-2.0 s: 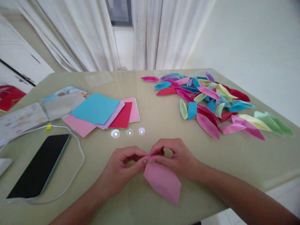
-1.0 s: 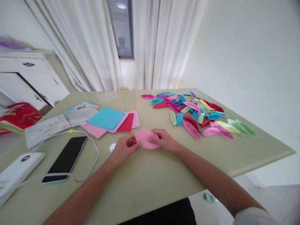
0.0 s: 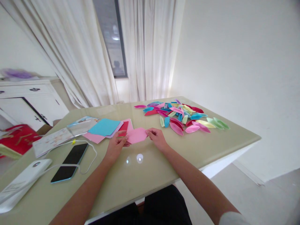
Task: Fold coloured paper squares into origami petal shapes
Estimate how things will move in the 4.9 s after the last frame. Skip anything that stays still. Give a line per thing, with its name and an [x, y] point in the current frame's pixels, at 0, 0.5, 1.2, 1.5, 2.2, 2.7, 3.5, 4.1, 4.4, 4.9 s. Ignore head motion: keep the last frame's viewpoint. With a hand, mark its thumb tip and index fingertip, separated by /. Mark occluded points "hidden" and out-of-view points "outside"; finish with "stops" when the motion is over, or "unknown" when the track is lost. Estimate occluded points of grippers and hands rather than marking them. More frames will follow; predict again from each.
left hand: [130, 136]/[128, 135] [130, 137]/[131, 134] [131, 138]/[130, 136] [132, 139]/[131, 138] [131, 138]/[130, 142] [132, 141]/[131, 142] [129, 143]/[132, 141] [127, 144]/[132, 142] [128, 143]/[131, 142] [130, 145]/[133, 145]
right hand: [145, 131]/[145, 134] [146, 133]/[144, 132] [146, 133]/[143, 128] [146, 135]/[142, 128] [142, 138]/[142, 141] [143, 140]/[145, 143] [144, 144]/[141, 139] [145, 145]/[141, 142] [144, 142]/[141, 141] [146, 142]/[142, 141]

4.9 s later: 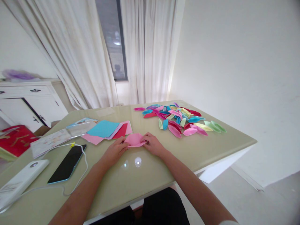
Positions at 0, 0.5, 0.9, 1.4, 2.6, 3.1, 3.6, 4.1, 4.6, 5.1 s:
left hand: [129, 147]/[131, 147] [127, 145]/[129, 146] [127, 145]/[129, 146] [126, 143]/[127, 142] [125, 140]/[127, 140] [125, 140]/[125, 139] [126, 141]/[127, 138] [134, 144]/[136, 140] [134, 146]/[137, 141] [133, 146]/[137, 140]
right hand: [144, 144]/[140, 143] [141, 141]/[140, 143] [143, 141]/[141, 141] [143, 138]/[141, 138] [143, 138]/[141, 139] [144, 138]/[141, 138] [141, 140]/[140, 139] [138, 143]/[136, 138] [138, 146]/[135, 143] [138, 146]/[136, 144]

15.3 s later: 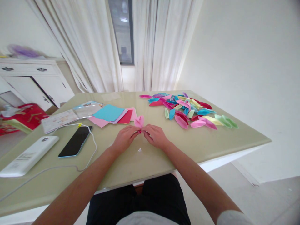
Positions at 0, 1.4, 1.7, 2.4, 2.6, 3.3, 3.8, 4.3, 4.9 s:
pink folded origami paper: [139, 124] [139, 124] [139, 124] [140, 126] [139, 127] [141, 128] [141, 129] stops
right hand: [144, 132]/[141, 132] [144, 131]/[140, 127] [145, 131]/[140, 127] [145, 131]/[141, 126] [146, 131]/[141, 128] [145, 132]/[142, 130] [145, 132]/[143, 133] stops

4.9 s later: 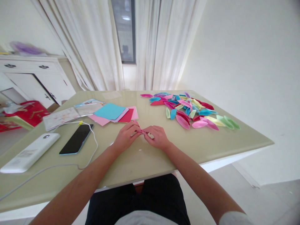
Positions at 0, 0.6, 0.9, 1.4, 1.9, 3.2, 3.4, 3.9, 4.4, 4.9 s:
pink folded origami paper: [141, 130] [141, 129] [140, 127] [141, 128] [140, 127] [143, 121] [143, 120] [141, 124] [142, 126] [140, 130]
left hand: [142, 132]/[141, 132] [143, 132]/[143, 130] [144, 132]/[143, 127] [142, 130]/[142, 125] [139, 127]/[141, 125] [136, 126]/[135, 122] [135, 126]/[135, 124] [136, 129]/[136, 131] [136, 130]/[137, 132] [134, 128]/[131, 134]
right hand: [144, 133]/[142, 133] [144, 131]/[144, 132] [144, 131]/[144, 132] [144, 131]/[143, 127] [144, 131]/[140, 124] [152, 121]/[151, 121] [151, 123]/[151, 118] [148, 127]/[148, 128] [147, 130]/[146, 130] [148, 127]/[149, 131]

